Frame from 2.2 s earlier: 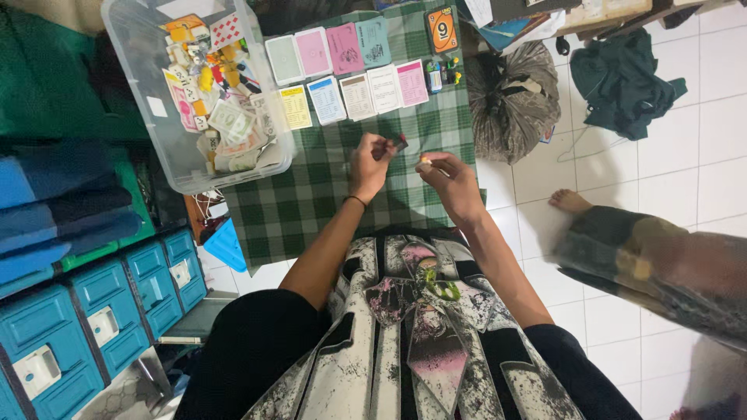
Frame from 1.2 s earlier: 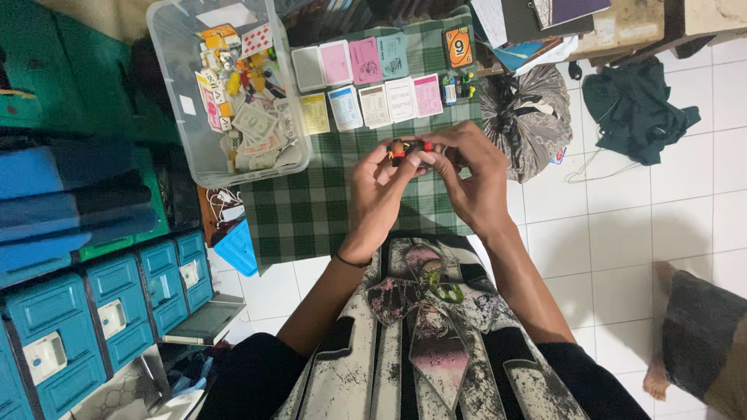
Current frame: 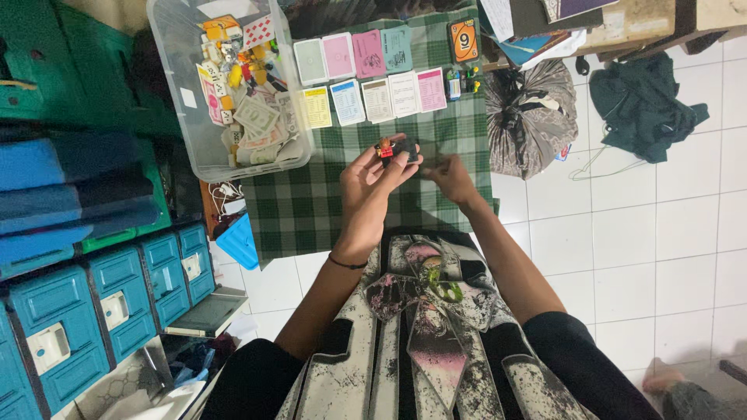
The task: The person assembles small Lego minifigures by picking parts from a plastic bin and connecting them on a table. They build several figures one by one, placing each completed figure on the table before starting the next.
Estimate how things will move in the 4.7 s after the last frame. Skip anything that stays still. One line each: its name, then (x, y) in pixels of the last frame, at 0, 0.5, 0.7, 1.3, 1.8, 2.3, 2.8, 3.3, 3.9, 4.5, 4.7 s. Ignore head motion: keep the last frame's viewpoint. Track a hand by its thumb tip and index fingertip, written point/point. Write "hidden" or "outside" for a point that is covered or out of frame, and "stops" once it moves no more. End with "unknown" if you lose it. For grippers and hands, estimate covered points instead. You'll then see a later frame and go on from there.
red Lego minifigure on black base plate: (392, 148) (387, 147) (390, 149) (393, 148) (390, 146) (389, 145) (381, 145) (372, 141) (381, 138) (392, 153) (393, 154)
small red Lego piece: (432, 159) (422, 178) stops
tan Lego minifigure with brown hair: hidden (444, 130) (443, 131) (419, 138) (412, 142) (412, 142) (405, 142) (397, 143) (406, 141) (419, 159) (420, 161)
left hand: (402, 157)/(403, 136) (396, 155)/(399, 135) (402, 157)/(402, 133) (403, 161)/(404, 140) (403, 164)/(405, 146) (402, 164)/(405, 143) (395, 163)/(397, 141) (392, 156)/(392, 138) (397, 157)/(403, 139) (407, 170)/(410, 149) (409, 169)/(412, 151)
right hand: (425, 171)/(438, 159) (448, 128)/(443, 114) (448, 127)/(442, 111) (418, 146)/(418, 117) (418, 145)/(417, 128) (418, 145)/(415, 128) (409, 148)/(407, 129) (412, 154)/(405, 129) (414, 158)/(419, 112) (419, 165)/(426, 153) (420, 169)/(428, 155)

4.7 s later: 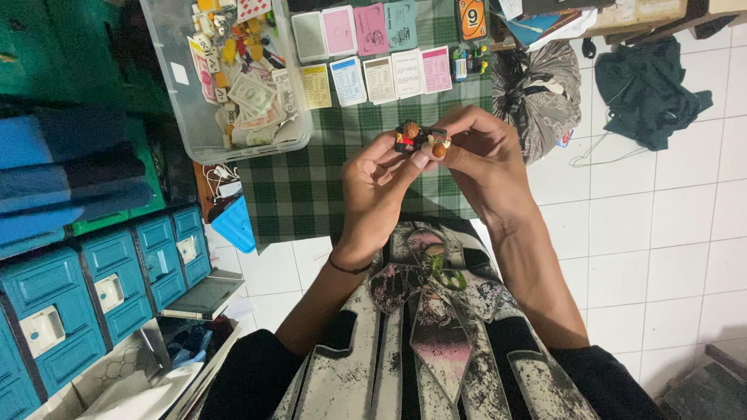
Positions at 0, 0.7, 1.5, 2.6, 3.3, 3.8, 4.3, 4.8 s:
red Lego minifigure on black base plate: (407, 138) (411, 137) (410, 133) (427, 131) (421, 140) (491, 102) (490, 85) (482, 87)
tan Lego minifigure with brown hair: (437, 146) (439, 151) (442, 137) (453, 136) (442, 143) (491, 114) (492, 96) (484, 97)
left hand: (425, 154)/(427, 134) (418, 156)/(415, 129) (423, 156)/(422, 131) (425, 157)/(431, 139) (422, 149)/(426, 142) (431, 148)/(426, 140) (411, 174)/(403, 171) (412, 176)/(404, 172)
right hand: (436, 154)/(446, 139) (437, 156)/(442, 133) (439, 147)/(443, 126) (420, 145)/(422, 115) (442, 151)/(441, 133) (489, 118)/(497, 116) (488, 104)/(496, 103) (459, 139)/(470, 130)

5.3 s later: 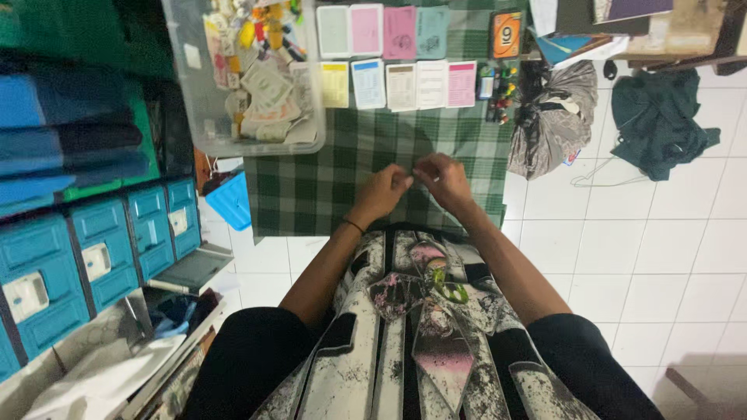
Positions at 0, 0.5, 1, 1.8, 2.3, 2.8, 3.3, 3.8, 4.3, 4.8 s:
black Lego base plate: hidden hidden hidden (302, 58) (302, 58) (285, 43) (311, 33) (322, 46) (455, 139) (482, 175)
left hand: (410, 179)/(402, 173) (334, 117)/(331, 120) (299, 99)/(285, 95) (306, 63)/(296, 65) (309, 61)/(287, 52) (292, 46)/(287, 46) (306, 23)/(309, 26) (307, 52)/(310, 51) (426, 144)/(433, 139) (455, 179)/(460, 180)
right hand: (416, 172)/(419, 163) (335, 132)/(330, 113) (372, 165)/(378, 156) (379, 168)/(383, 158) (380, 167)/(384, 159) (384, 170)/(386, 160) (384, 170)/(387, 163) (393, 152)/(394, 150) (455, 152)/(464, 124) (484, 190)/(499, 166)

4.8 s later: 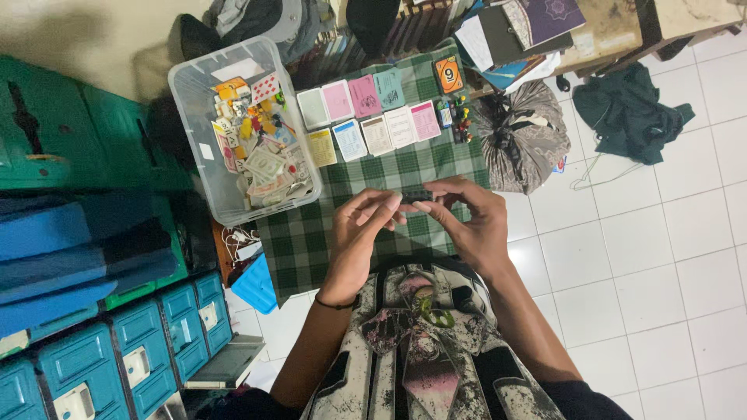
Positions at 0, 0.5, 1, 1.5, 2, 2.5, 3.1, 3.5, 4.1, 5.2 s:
black Lego base plate: (417, 195) (388, 197) (377, 196) (371, 195) (392, 199) (397, 194) (394, 197) (397, 198) (403, 199) hidden
yellow Lego minifigure with black hair: hidden hidden hidden hidden hidden hidden hidden hidden (268, 121) (397, 224)
left hand: (393, 201)/(401, 202) (368, 199)/(372, 195) (361, 196)/(359, 185) (362, 197)/(352, 191) (271, 167)/(269, 167) (271, 120)/(268, 121) (290, 117)/(286, 113) (287, 113)/(280, 112) (275, 124)/(268, 119) (395, 227)/(393, 222)
right hand: (422, 206)/(427, 185) (396, 208)/(395, 186) (382, 206)/(380, 185) (385, 202)/(384, 190) (392, 203)/(392, 192) (392, 203)/(391, 187) (387, 207)/(389, 188) (388, 207)/(390, 189) (397, 207)/(397, 189) (404, 232)/(403, 222)

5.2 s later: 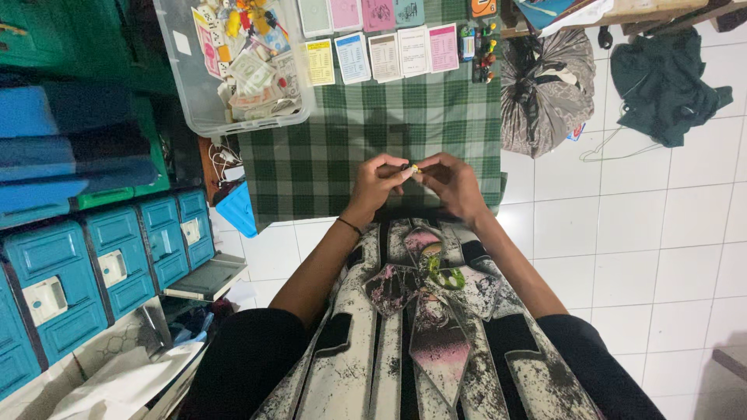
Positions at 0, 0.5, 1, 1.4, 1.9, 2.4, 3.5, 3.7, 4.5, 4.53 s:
black Lego base plate: hidden hidden hidden hidden (397, 144) (392, 147) (390, 143) (394, 138) (385, 125) (386, 126)
yellow Lego minifigure with black hair: (412, 168) (407, 153) (411, 160) (406, 154) (399, 133) (396, 140) (397, 134) (397, 132) (407, 114) (410, 115)
left hand: (409, 171)/(407, 165) (406, 157)/(402, 151) (409, 165)/(408, 160) (407, 161)/(406, 160) (398, 158)/(391, 146) (398, 156)/(387, 143) (395, 150)/(386, 144) (391, 147)/(389, 138) (384, 144)/(373, 123) (385, 146)/(373, 125)
right hand: (419, 178)/(419, 166) (415, 156)/(422, 150) (416, 164)/(418, 157) (408, 157)/(414, 150) (402, 137)/(401, 129) (402, 147)/(398, 138) (399, 148)/(394, 140) (397, 131)/(398, 124) (397, 123)/(395, 103) (399, 123)/(395, 104)

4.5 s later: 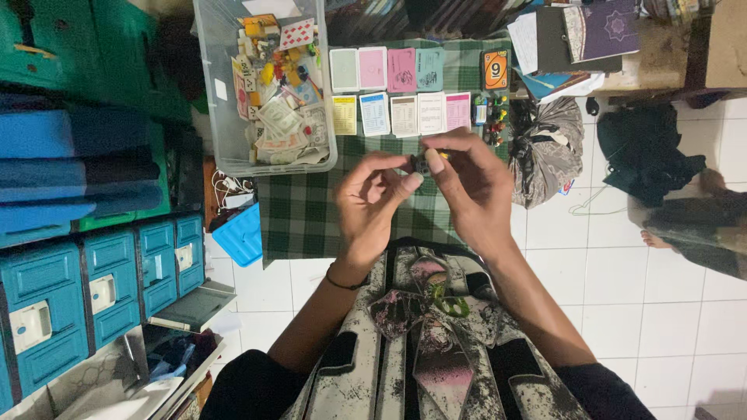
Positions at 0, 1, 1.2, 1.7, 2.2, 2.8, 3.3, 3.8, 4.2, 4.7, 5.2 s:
black Lego base plate: (418, 163) (419, 205) (418, 203) (434, 182) (463, 195) (462, 244) (468, 242) (473, 260) (469, 258) (465, 255) (455, 240)
yellow Lego minifigure with black hair: (441, 155) (435, 180) (433, 178) (438, 158) (455, 170) (445, 224) (454, 221) (460, 239) (458, 236) (458, 233) (446, 221)
left hand: (414, 181)/(405, 162) (416, 198)/(403, 192) (418, 196)/(408, 189) (422, 182)/(412, 172) (443, 188)/(439, 164) (446, 234)/(438, 194) (455, 230)/(439, 199) (461, 251)/(443, 220) (454, 245)/(447, 212) (457, 240)/(447, 213) (439, 219)/(436, 201)
right hand: (431, 161)/(429, 145) (420, 189)/(421, 184) (420, 184)/(423, 183) (439, 202)/(456, 169) (448, 210)/(471, 181) (457, 253)/(467, 223) (455, 253)/(479, 220) (463, 261)/(485, 243) (456, 260)/(484, 241) (456, 247)/(482, 233) (451, 231)/(468, 222)

